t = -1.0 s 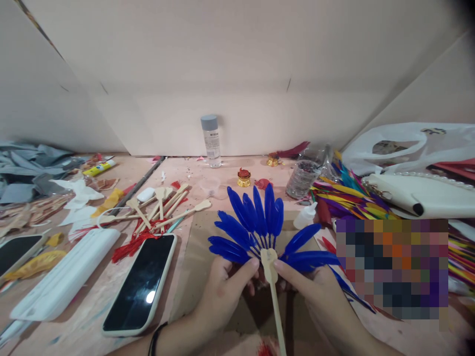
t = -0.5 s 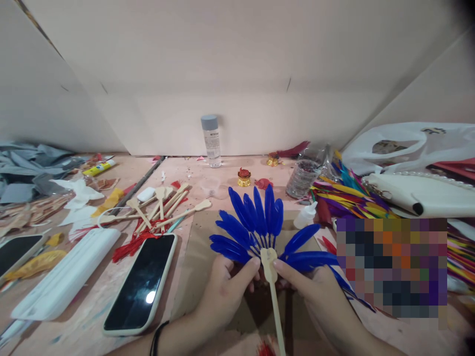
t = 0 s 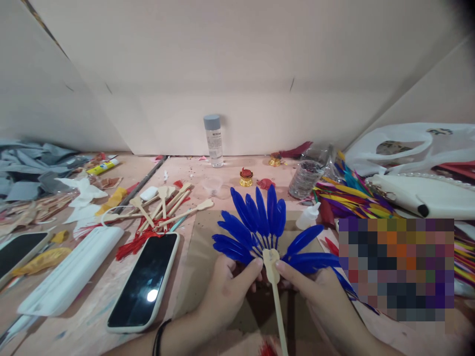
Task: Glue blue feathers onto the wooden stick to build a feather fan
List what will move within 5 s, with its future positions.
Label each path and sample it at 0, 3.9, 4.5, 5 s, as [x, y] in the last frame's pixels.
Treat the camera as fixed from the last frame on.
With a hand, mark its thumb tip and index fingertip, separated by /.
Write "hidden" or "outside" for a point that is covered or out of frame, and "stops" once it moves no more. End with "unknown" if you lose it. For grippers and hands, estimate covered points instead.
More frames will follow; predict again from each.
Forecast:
blue feather fan on wooden stick: [269, 248] [260, 246] [257, 242] [258, 247]
single blue feather: hidden [310, 288] [311, 300] [377, 219]
left hand: [267, 260]/[260, 277] [264, 257]/[258, 266] [257, 251]/[252, 256] [267, 259]/[263, 257]

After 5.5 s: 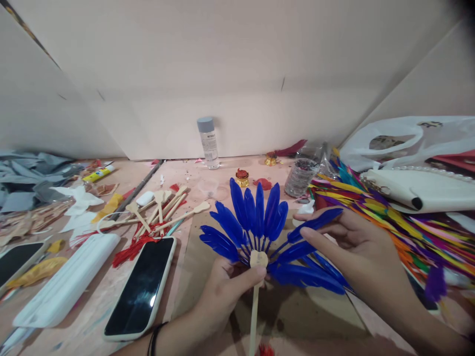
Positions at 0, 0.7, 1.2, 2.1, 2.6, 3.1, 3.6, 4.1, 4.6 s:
single blue feather: [315, 223] [301, 228] [299, 228] [320, 244] [249, 277] [242, 324] [245, 304] [245, 305] [239, 313]
small glue bottle with yellow label: [304, 213] [304, 213] [304, 213] [304, 213] [304, 213] [308, 213] [313, 214] [301, 232] [306, 241]
left hand: [269, 265]/[265, 267] [272, 265]/[267, 268] [272, 266]/[266, 268] [252, 250]/[234, 215] [247, 241]/[239, 224] [272, 284]/[269, 283] [268, 259]/[261, 262] [272, 265]/[265, 275] [274, 274]/[270, 286]
right hand: [300, 227]/[302, 223] [290, 230]/[290, 224] [289, 229]/[287, 223] [299, 245]/[297, 245] [312, 231]/[313, 207] unknown

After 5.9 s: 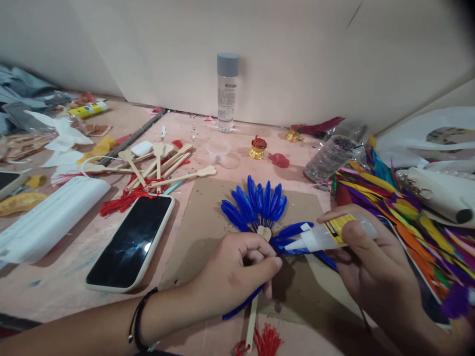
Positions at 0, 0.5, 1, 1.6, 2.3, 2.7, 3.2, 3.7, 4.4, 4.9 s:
small glue bottle with yellow label: [334, 233] [333, 232] [333, 232] [332, 231] [331, 231] [331, 231] [330, 231] [331, 230] [333, 225] [362, 185]
left hand: [284, 260]/[279, 272] [283, 260]/[279, 273] [283, 260]/[279, 272] [284, 260]/[278, 272] [283, 258]/[278, 272] [282, 259]/[277, 273] [281, 260]/[277, 275] [282, 260]/[277, 274] [282, 259]/[278, 272] [286, 258]/[281, 257]
right hand: [338, 222]/[327, 225] [336, 219]/[326, 225] [336, 219]/[327, 227] [335, 218]/[327, 226] [335, 216]/[328, 226] [334, 216]/[327, 225] [333, 217]/[326, 227] [334, 214]/[329, 226] [334, 211]/[327, 221] [369, 190]/[355, 183]

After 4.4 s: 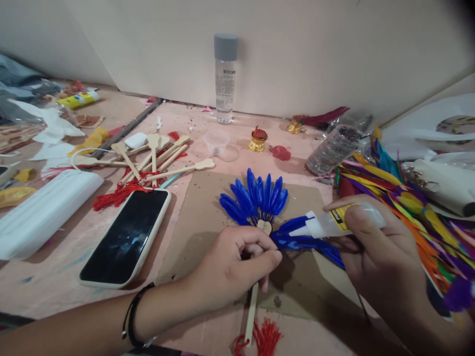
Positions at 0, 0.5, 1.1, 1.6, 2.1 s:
single blue feather: hidden hidden [247, 280] [276, 271] [309, 261]
small glue bottle with yellow label: [339, 220] [371, 175] [334, 190] stops
left hand: [281, 254]/[277, 267] [285, 253]/[280, 252] [284, 251]/[284, 257] [282, 235]/[271, 244] [299, 271]/[277, 283]
right hand: [339, 204]/[330, 215] [377, 182]/[361, 174] [313, 195]/[321, 185] [346, 215]/[355, 214] [363, 225]/[337, 223]

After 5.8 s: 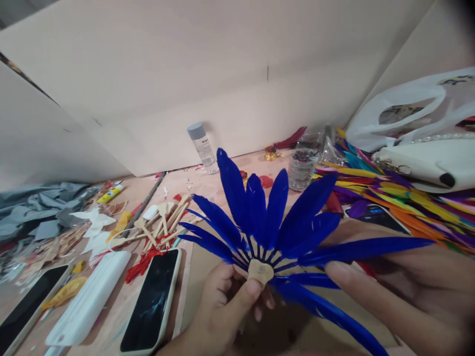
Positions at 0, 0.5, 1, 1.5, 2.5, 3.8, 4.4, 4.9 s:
blue feather fan on wooden stick: [261, 260] [268, 268] [251, 262] [249, 263] [267, 277] [267, 277] [266, 275] [265, 273]
single blue feather: [360, 250] [343, 239] [305, 253] [286, 236] [304, 250] [304, 251] [302, 251] [300, 249]
left hand: [258, 278]/[256, 291] [271, 293]/[272, 296] [260, 277]/[269, 313] [268, 281]/[281, 295] [281, 294]/[298, 307] [281, 293]/[295, 307] [283, 293]/[296, 294] [285, 290]/[294, 292]
right hand: [316, 268]/[305, 244] [288, 275]/[287, 270] [326, 210]/[301, 237] [314, 256]/[279, 232] [269, 268]/[271, 268] [269, 267]/[271, 268] [270, 266]/[273, 272] [268, 265]/[272, 266]

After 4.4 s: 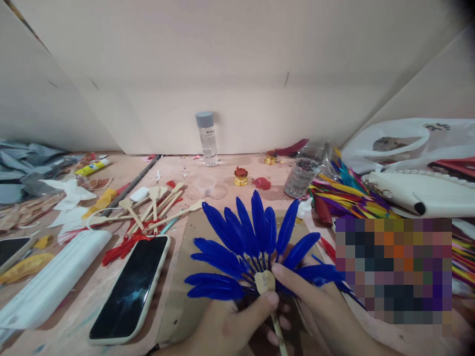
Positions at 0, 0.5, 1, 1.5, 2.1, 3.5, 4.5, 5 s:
blue feather fan on wooden stick: [263, 271] [262, 269] [262, 267] [233, 230] [249, 222] [241, 225] [258, 250] [258, 250]
single blue feather: [300, 251] [298, 249] [296, 248] [260, 209] [278, 197] [266, 204] [293, 228] [291, 228]
left hand: [281, 288]/[286, 292] [281, 287]/[283, 291] [281, 284]/[282, 289] [249, 243]/[249, 249] [253, 256]/[254, 257] [246, 245]/[241, 254] [269, 275]/[263, 277] [266, 273]/[262, 275]
right hand: [271, 262]/[268, 269] [267, 261]/[267, 263] [271, 263]/[269, 269] [250, 298]/[260, 302] [252, 291]/[253, 304] [246, 294]/[248, 310] [277, 271]/[271, 256] [278, 273]/[272, 259]

